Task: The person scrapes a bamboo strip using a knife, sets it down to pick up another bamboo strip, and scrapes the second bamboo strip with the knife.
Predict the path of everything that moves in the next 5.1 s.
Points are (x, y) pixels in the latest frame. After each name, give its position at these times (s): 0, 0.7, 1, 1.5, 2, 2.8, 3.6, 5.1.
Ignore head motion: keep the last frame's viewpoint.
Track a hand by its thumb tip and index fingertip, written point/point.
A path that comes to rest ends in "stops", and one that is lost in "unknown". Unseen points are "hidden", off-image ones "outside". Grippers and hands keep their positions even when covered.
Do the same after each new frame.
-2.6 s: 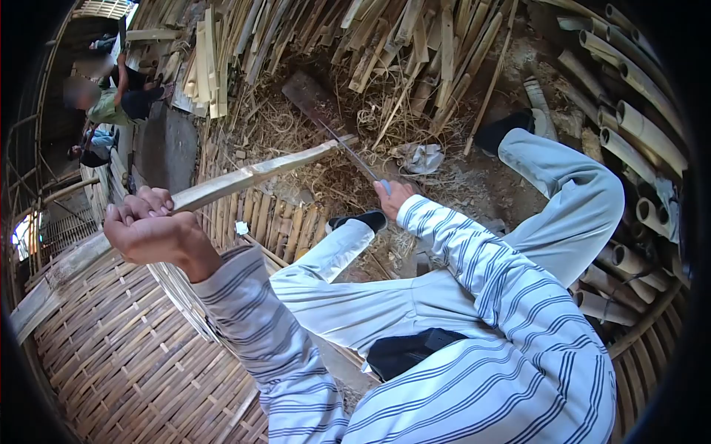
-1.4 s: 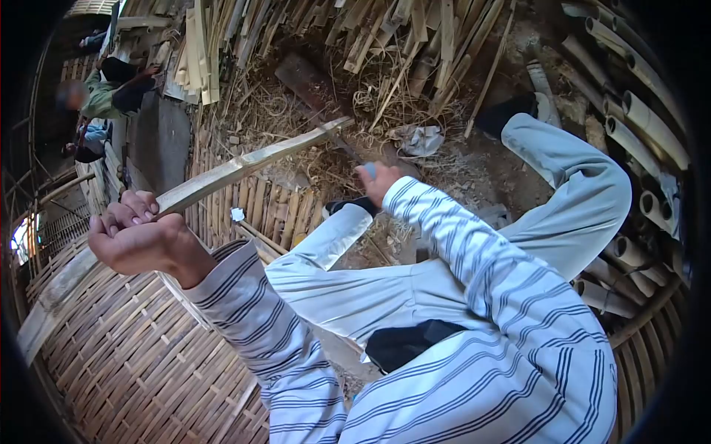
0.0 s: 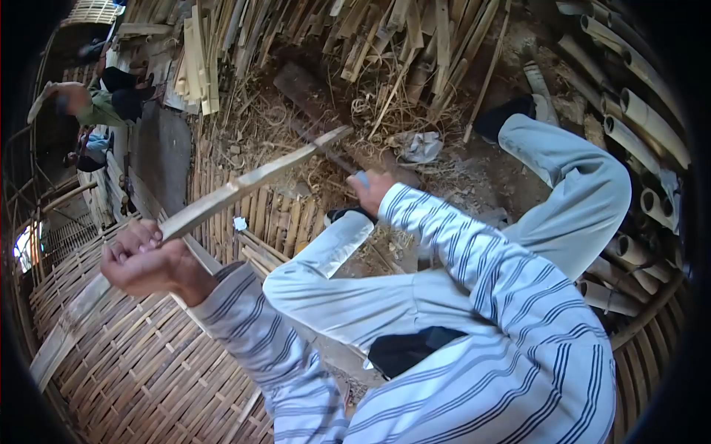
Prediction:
long flat bamboo strip: (202, 209) (197, 221) (195, 219) (190, 222) (190, 227) (199, 227) (198, 235) (208, 228)
long knife with gray handle: (336, 158) (353, 150) (350, 158) (367, 158) (374, 156) (319, 153) (341, 141) (301, 166)
left hand: (111, 245)/(129, 262) (109, 258)/(131, 273) (116, 250)/(132, 269) (112, 252)/(132, 271) (110, 254)/(130, 272) (115, 272)/(140, 283) (118, 280)/(146, 288) (123, 288)/(150, 297)
right hand: (352, 179)/(367, 178) (373, 169)/(384, 174) (365, 182)/(375, 179) (383, 178)/(393, 182) (392, 174)/(401, 172) (347, 181)/(360, 176) (360, 166)/(375, 171) (338, 192)/(354, 188)

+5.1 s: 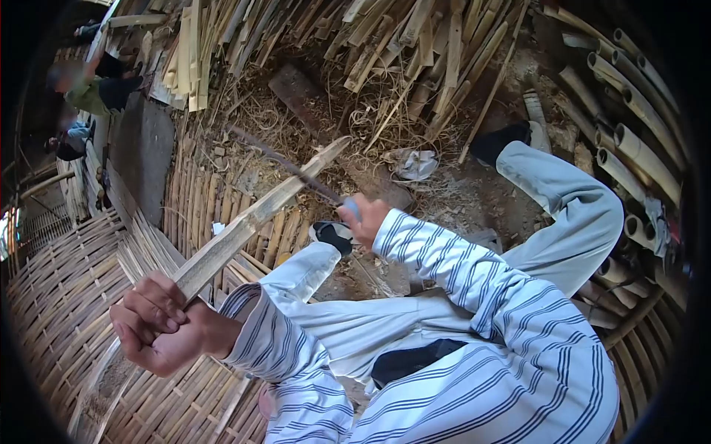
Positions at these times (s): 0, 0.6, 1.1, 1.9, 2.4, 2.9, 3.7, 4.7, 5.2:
long flat bamboo strip: (217, 253) (209, 255) (207, 262) (196, 255) (184, 271) (190, 271) (197, 256) (197, 244) (191, 252)
long knife with gray handle: (306, 179) (367, 169) (372, 166) (343, 154) (369, 169) (356, 173) (342, 160) (340, 167) (324, 165)
left hand: (114, 326)/(148, 336) (108, 318)/(141, 330) (112, 327)/(143, 333) (113, 304)/(135, 315) (112, 308)/(136, 318) (110, 310)/(138, 322) (105, 306)/(135, 320) (103, 295)/(130, 310) (106, 295)/(130, 309)
right hand: (344, 210)/(358, 206) (382, 191)/(396, 189) (383, 195)/(391, 184) (369, 188)/(377, 186) (386, 189)/(403, 184) (368, 196)/(384, 195) (363, 190)/(378, 186) (363, 198)/(376, 193) (349, 192)/(365, 187)

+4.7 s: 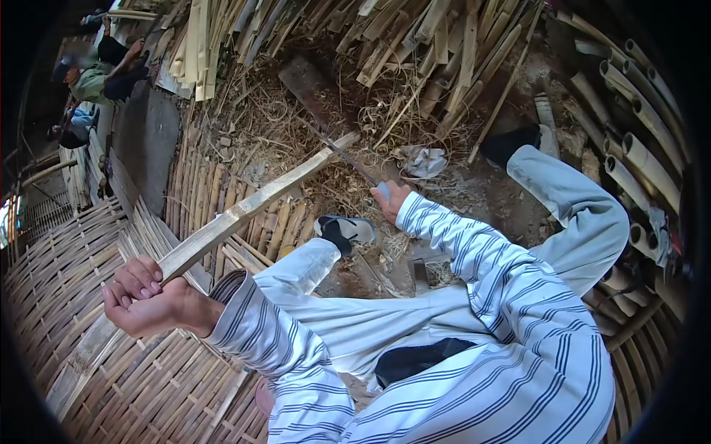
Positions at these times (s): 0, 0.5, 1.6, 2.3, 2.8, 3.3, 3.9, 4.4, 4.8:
long flat bamboo strip: (206, 236) (199, 245) (190, 245) (190, 250) (194, 249) (192, 249) (198, 244) (199, 245) (194, 253)
long knife with gray handle: (351, 161) (337, 159) (385, 169) (383, 171) (357, 105) (378, 151) (390, 165) (392, 143) (385, 153)
right hand: (374, 193)/(386, 189) (362, 187)/(376, 183) (397, 186)/(413, 180) (406, 201)/(413, 189) (378, 144)/(387, 150) (397, 181)/(416, 177) (405, 188)/(416, 178) (401, 172)/(410, 175) (412, 182)/(421, 181)

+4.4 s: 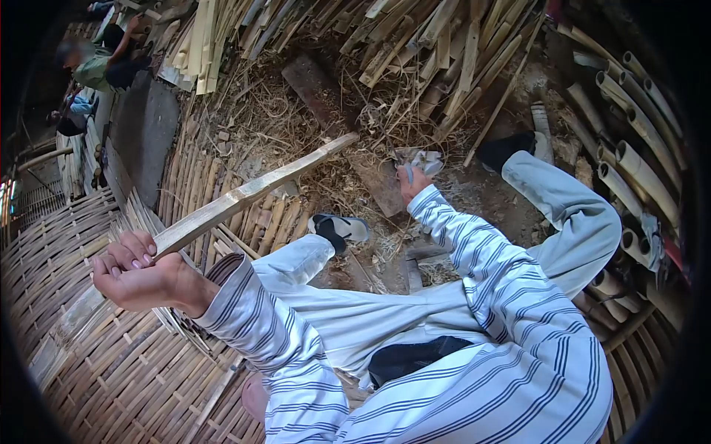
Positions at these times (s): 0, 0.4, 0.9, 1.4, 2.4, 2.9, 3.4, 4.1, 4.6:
long flat bamboo strip: (200, 221) (196, 228) (199, 224) (199, 244) (218, 210) (208, 205) (195, 204) (197, 218) (202, 194)
long knife with gray handle: (391, 142) (383, 153) (389, 119) (366, 123) (352, 139) (366, 146) (276, 163) (294, 166) (336, 156)
left hand: (98, 259)/(123, 277) (98, 260)/(125, 279) (93, 260)/(124, 281) (88, 304)/(121, 325) (126, 299)/(147, 301) (105, 256)/(128, 283) (83, 237)/(113, 259) (91, 252)/(121, 275) (84, 226)/(111, 251)
right hand: (399, 170)/(407, 174) (408, 182)/(417, 182) (401, 148)/(395, 170) (382, 169)/(394, 177) (376, 154)/(391, 162) (377, 161)/(392, 172) (314, 197)/(327, 202) (322, 202)/(337, 200) (340, 186)/(345, 183)

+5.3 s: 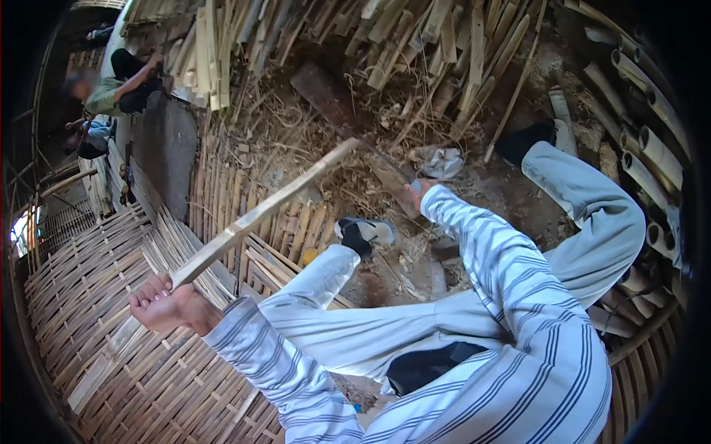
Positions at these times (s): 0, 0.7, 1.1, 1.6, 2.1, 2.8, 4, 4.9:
long flat bamboo strip: (211, 252) (207, 246) (203, 249) (200, 258) (192, 272) (196, 276) (200, 246) (153, 332)
long knife with gray handle: (391, 166) (357, 170) (361, 164) (397, 165) (321, 196) (282, 200) (376, 172) (428, 147)
left hand: (132, 295)/(150, 308) (125, 286)/(143, 298) (126, 285)/(143, 300) (131, 290)/(147, 308) (153, 292)/(145, 301) (148, 309)/(157, 303) (137, 288)/(145, 285) (137, 312)/(152, 318)
right hand: (403, 186)/(419, 183) (384, 192)/(397, 184) (393, 185)/(410, 179) (410, 187)/(427, 185) (346, 225)/(359, 223) (328, 233)/(345, 223) (388, 195)/(402, 194) (432, 218)/(450, 215)

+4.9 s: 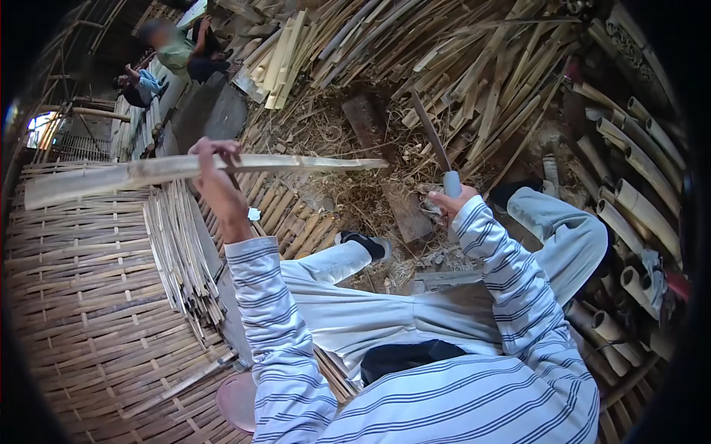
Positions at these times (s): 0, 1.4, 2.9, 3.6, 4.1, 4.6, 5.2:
long flat bamboo strip: (206, 164) (233, 137) (218, 288) (297, 340) (309, 330) (315, 332) (296, 334)
long knife with gray handle: (435, 144) (456, 141) (448, 147) (444, 170) (444, 170) (460, 171) (447, 163)
left hand: (208, 141)/(216, 153) (321, 139)/(271, 136) (230, 316)/(228, 315) (286, 342)/(284, 342) (294, 346)/(297, 347) (355, 349)/(339, 354) (321, 364)/(316, 362)
right hand: (429, 194)/(442, 199) (442, 190)/(450, 194) (453, 187)/(458, 190) (452, 195)/(452, 197) (451, 195)/(453, 197) (471, 193)/(471, 194) (464, 185)/(468, 186)

